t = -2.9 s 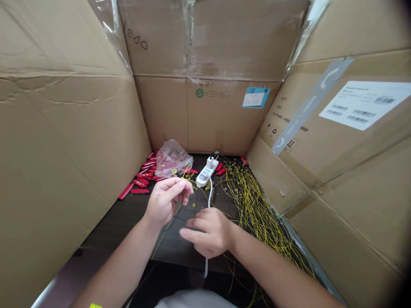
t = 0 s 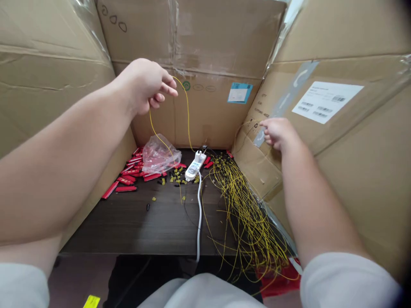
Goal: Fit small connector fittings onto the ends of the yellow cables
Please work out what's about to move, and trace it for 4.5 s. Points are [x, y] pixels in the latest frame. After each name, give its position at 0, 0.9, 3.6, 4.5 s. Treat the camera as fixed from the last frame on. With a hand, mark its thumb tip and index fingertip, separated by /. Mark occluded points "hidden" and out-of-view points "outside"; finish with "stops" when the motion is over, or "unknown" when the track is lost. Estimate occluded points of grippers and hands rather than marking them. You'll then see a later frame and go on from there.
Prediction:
thin yellow cable: [167, 79] [141, 81] [139, 152] [184, 211]
left hand: [177, 80]/[172, 84] [156, 74]/[159, 79] [135, 132]/[154, 130] [172, 228]/[179, 231]

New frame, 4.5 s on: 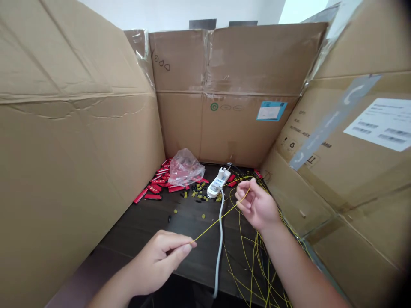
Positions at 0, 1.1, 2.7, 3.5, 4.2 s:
thin yellow cable: [204, 232] [128, 197] [169, 212] [158, 233] [146, 243]
left hand: [191, 249]/[197, 254] [115, 238]/[116, 216] unknown
right hand: [250, 178]/[241, 186] [198, 157]/[196, 164] [198, 164]/[194, 175] stops

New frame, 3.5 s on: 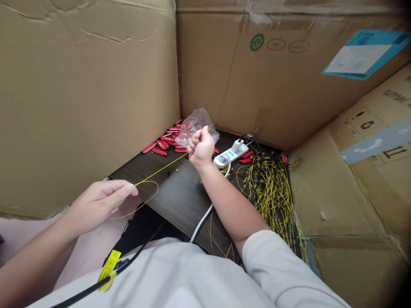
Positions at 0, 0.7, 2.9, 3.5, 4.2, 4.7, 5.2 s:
thin yellow cable: [145, 180] [133, 184] [136, 169] [130, 169] [128, 174] [164, 147] [210, 152]
left hand: [132, 189]/[135, 196] [118, 192]/[123, 198] [122, 167]/[127, 178] [116, 168]/[122, 178] [116, 173]/[123, 184] [156, 144]/[157, 156] [209, 147]/[202, 154]
right hand: [206, 126]/[200, 137] [208, 125]/[201, 137] [191, 132]/[190, 145] [182, 133]/[184, 147] [181, 137]/[184, 152] [222, 138]/[220, 155] unknown

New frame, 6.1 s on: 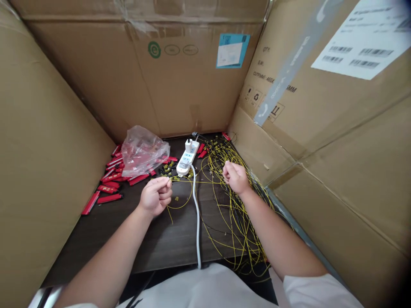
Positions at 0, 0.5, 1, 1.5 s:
left hand: [169, 179]/[166, 187] [169, 179]/[166, 186] [168, 179]/[166, 185] [172, 180]/[175, 183]
right hand: [226, 162]/[226, 174] [227, 160]/[227, 172] [230, 157]/[230, 169] [234, 159]/[235, 167]

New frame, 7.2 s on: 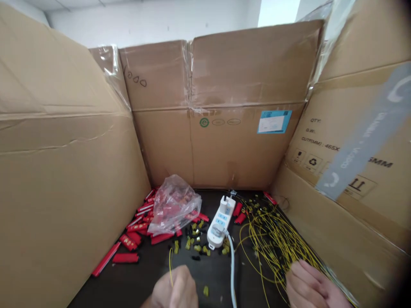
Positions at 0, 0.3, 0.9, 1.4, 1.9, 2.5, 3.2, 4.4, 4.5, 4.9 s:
thin yellow cable: [171, 269] outside outside outside outside outside outside outside outside outside
left hand: [177, 295]/outside [179, 299]/[185, 293] [181, 305]/outside [182, 307]/outside [184, 300]/[190, 305] [188, 285]/[189, 288] [182, 291]/[182, 291] [203, 285]/[203, 293] [203, 276]/[203, 283] [207, 242]/[211, 244]
right hand: [305, 259]/[322, 293] [298, 260]/[322, 292] [301, 260]/[326, 295] [301, 263]/[326, 295] [302, 264]/[326, 296] [302, 263]/[329, 300] [310, 266]/[339, 305] [302, 260]/[302, 274] [299, 258]/[291, 265] [276, 293]/[252, 283]

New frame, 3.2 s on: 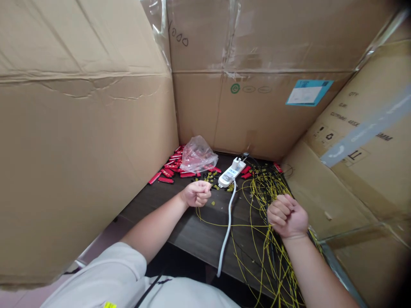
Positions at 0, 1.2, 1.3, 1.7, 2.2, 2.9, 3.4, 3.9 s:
thin yellow cable: [209, 222] [213, 221] [211, 220] [218, 216] [231, 216] [232, 222] [229, 223] [223, 205]
left hand: [204, 188]/[203, 191] [215, 190]/[214, 194] [216, 186]/[215, 189] [221, 172]/[224, 172] [239, 171]/[239, 171] [255, 186]/[253, 184] [258, 196]/[257, 197] [227, 179]/[225, 177]
right hand: [285, 194]/[293, 209] [281, 190]/[277, 194] [280, 189]/[272, 190] [257, 199]/[244, 197] [259, 204]/[248, 198] [257, 201]/[252, 202] [254, 204]/[251, 204] [255, 202]/[251, 200]

